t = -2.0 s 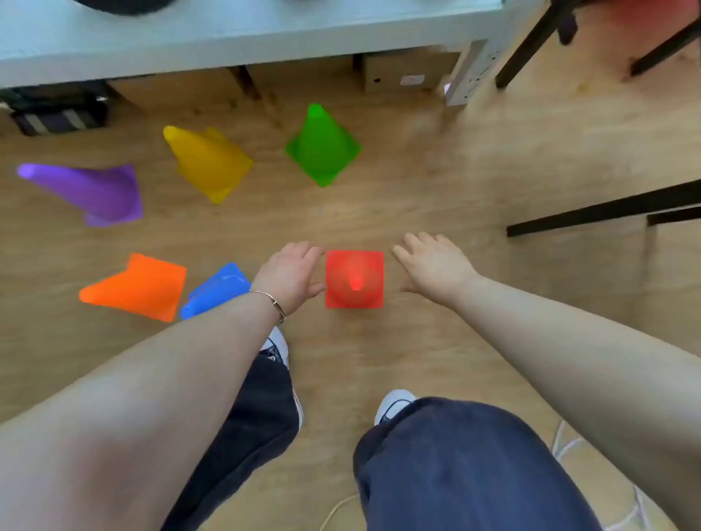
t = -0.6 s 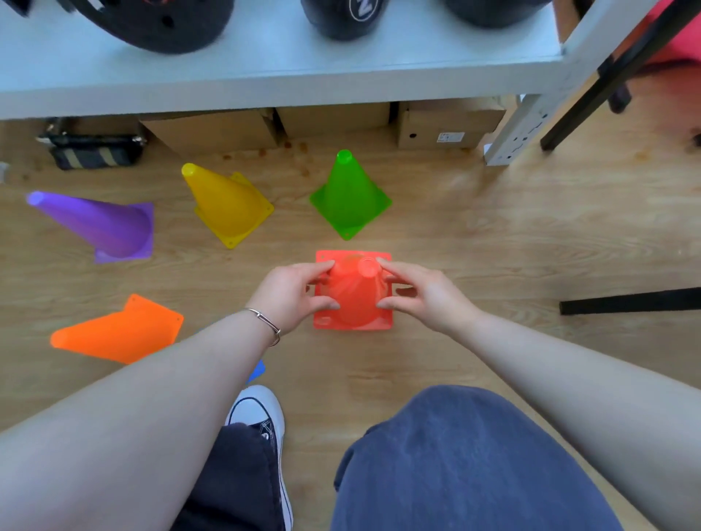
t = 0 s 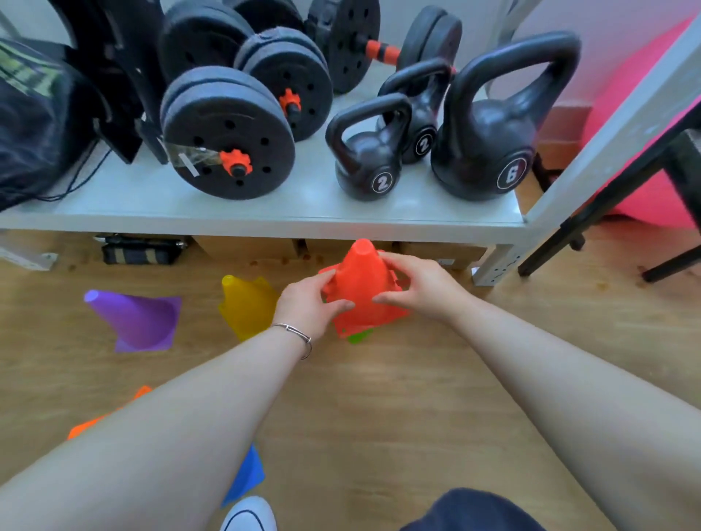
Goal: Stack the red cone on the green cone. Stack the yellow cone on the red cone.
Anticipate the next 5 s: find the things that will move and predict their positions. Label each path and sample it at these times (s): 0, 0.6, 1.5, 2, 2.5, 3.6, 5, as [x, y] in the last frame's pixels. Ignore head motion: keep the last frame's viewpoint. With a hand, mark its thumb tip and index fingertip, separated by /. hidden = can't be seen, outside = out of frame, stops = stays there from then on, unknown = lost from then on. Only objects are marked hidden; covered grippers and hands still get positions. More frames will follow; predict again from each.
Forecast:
red cone: [363, 288] [353, 295] [375, 352] [384, 361] [381, 372] stops
yellow cone: [248, 305] [248, 305] [248, 305] [248, 305] [248, 305] [248, 305] [327, 304]
left hand: [355, 305]/[341, 271] [346, 306]/[336, 287] [363, 366]/[357, 335] [372, 373]/[366, 343] [341, 330]/[329, 295] [228, 318]/[211, 296] [312, 322]/[299, 286]
right hand: [375, 301]/[376, 253] [365, 302]/[364, 264] [392, 365]/[392, 335] [400, 373]/[402, 341] [399, 333]/[404, 300] [272, 287]/[252, 270] [350, 323]/[347, 274]

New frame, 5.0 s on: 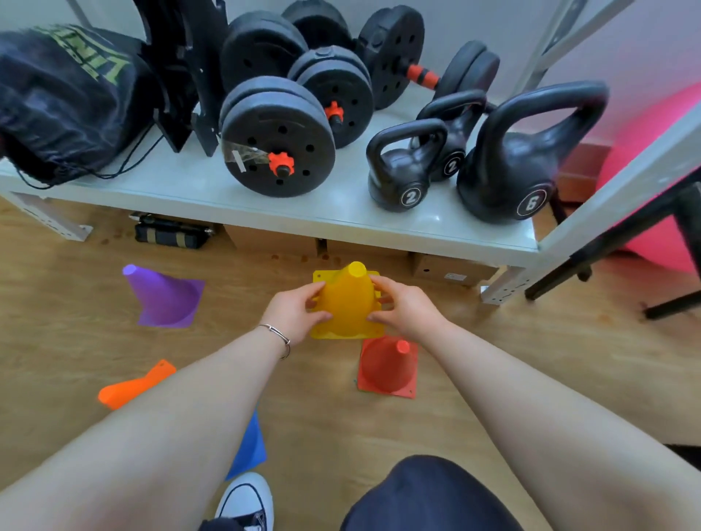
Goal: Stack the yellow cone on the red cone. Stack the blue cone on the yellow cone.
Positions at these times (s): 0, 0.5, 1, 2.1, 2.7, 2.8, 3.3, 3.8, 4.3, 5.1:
yellow cone: [347, 301] [394, 318] [398, 347] [381, 371] stops
blue cone: [249, 449] [249, 449] [249, 449] [249, 449] [249, 449] [249, 449] [249, 449] [249, 449] [209, 433] [271, 335]
left hand: [332, 316]/[323, 282] [373, 331]/[367, 295] [381, 357]/[378, 324] [365, 353]/[360, 324] [276, 328]/[261, 293] [247, 346]/[228, 311] [159, 437]/[149, 408] [193, 458]/[183, 422] [208, 455]/[196, 418] [261, 349]/[251, 314]
right hand: [367, 321]/[368, 276] [406, 338]/[411, 292] [408, 364]/[416, 327] [418, 360]/[412, 327] [347, 307]/[351, 263] [325, 315]/[327, 271] [254, 386]/[251, 343] [252, 438]/[242, 399] [246, 430]/[232, 389] [298, 338]/[294, 292]

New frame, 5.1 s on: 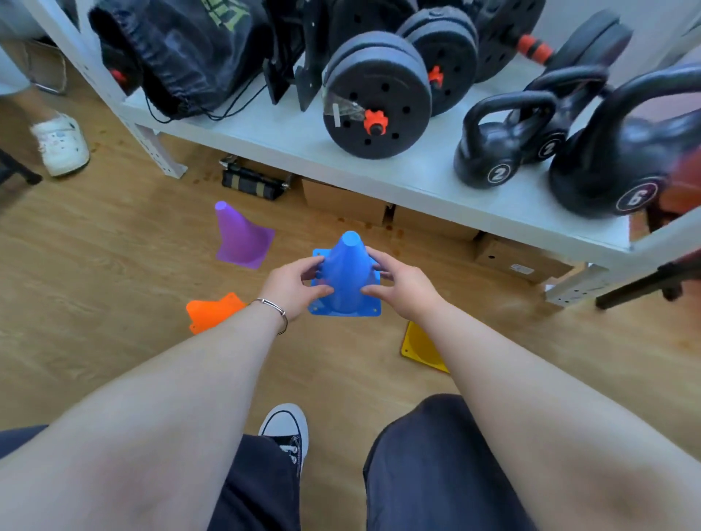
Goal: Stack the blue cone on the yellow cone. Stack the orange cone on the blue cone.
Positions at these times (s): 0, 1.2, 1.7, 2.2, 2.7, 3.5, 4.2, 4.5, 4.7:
blue cone: [347, 277] [447, 334] [439, 336] [434, 320] stops
orange cone: [214, 312] [214, 312] [214, 312] [214, 312] [214, 312] [214, 312] [229, 327] [257, 321] [279, 305]
left hand: [329, 293]/[323, 261] [430, 340]/[431, 315] [422, 342]/[422, 319] [428, 284]/[412, 256] [312, 244]/[281, 199] [171, 305]/[151, 277] [217, 342]/[202, 325] [242, 337]/[233, 314] [261, 320]/[255, 292]
right hand: [364, 290]/[366, 248] [458, 348]/[466, 324] [451, 350]/[459, 327] [473, 293]/[493, 279] [364, 242]/[387, 206] [266, 285]/[267, 255] [241, 332]/[235, 301] [266, 329]/[263, 300] [286, 316]/[285, 286]

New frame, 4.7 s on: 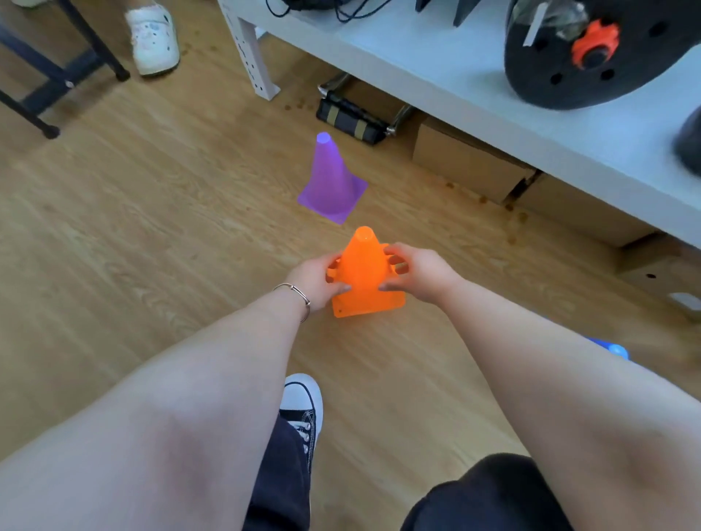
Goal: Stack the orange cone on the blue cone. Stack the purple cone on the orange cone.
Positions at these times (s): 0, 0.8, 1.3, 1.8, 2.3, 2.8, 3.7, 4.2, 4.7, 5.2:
orange cone: [365, 274] [625, 299] [598, 356] [559, 361] [565, 365] [562, 347] stops
left hand: [348, 288]/[345, 253] [600, 311]/[599, 261] [577, 361]/[584, 322] [541, 367]/[546, 330] [545, 364]/[548, 327] [532, 306]/[529, 269] [487, 134]/[492, 71] [322, 133]/[323, 73] [300, 181]/[305, 142] [309, 192]/[319, 167]
right hand: [379, 292]/[381, 254] [634, 334]/[661, 275] [604, 384]/[631, 341] [561, 389]/[588, 353] [583, 386]/[602, 351] [626, 381]/[661, 353] [570, 193]/[623, 150] [417, 167]/[448, 131] [349, 180]/[365, 153] [336, 198]/[354, 177]

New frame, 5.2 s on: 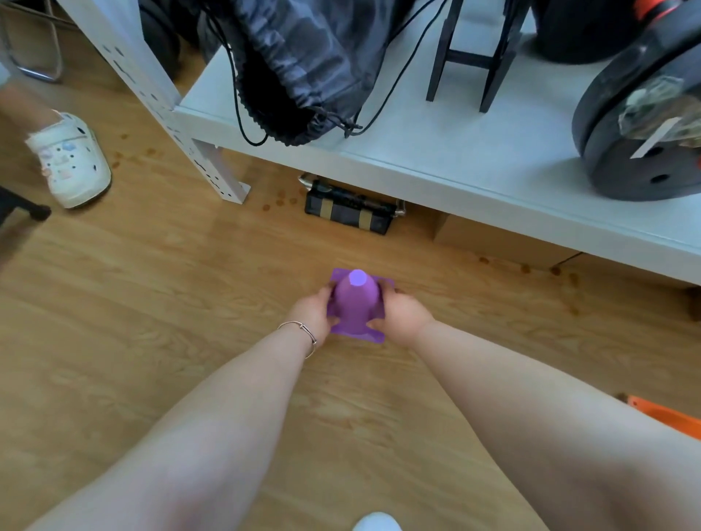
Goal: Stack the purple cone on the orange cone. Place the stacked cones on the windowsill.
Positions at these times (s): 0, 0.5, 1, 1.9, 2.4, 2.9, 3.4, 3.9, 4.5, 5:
purple cone: [357, 303] [376, 323] [464, 326] outside outside outside [687, 462] [669, 457] outside hidden
left hand: [333, 319]/[333, 282] [352, 343]/[355, 301] [432, 351]/[433, 295] outside outside outside/[696, 438] [652, 466]/[621, 433] [627, 435]/[615, 446] outside unknown
right hand: [371, 322]/[380, 285] [388, 346]/[394, 301] [486, 363]/[492, 302] outside outside outside outside [700, 468]/[680, 461] outside unknown

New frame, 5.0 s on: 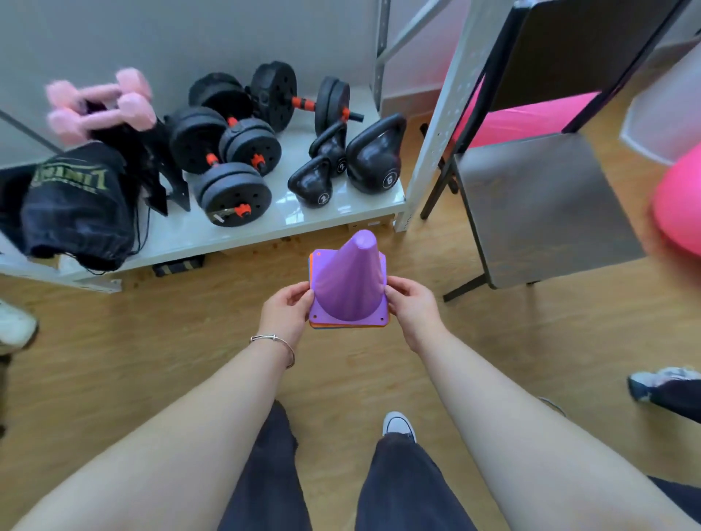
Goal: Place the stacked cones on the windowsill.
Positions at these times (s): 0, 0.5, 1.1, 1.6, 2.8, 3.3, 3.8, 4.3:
purple cone: [349, 282] [388, 249] outside hidden outside outside outside outside
left hand: [313, 294]/[315, 284] [328, 294]/[314, 250] outside unknown
right hand: [381, 291]/[375, 281] [463, 257]/[454, 241] [207, 91]/[175, 49] unknown

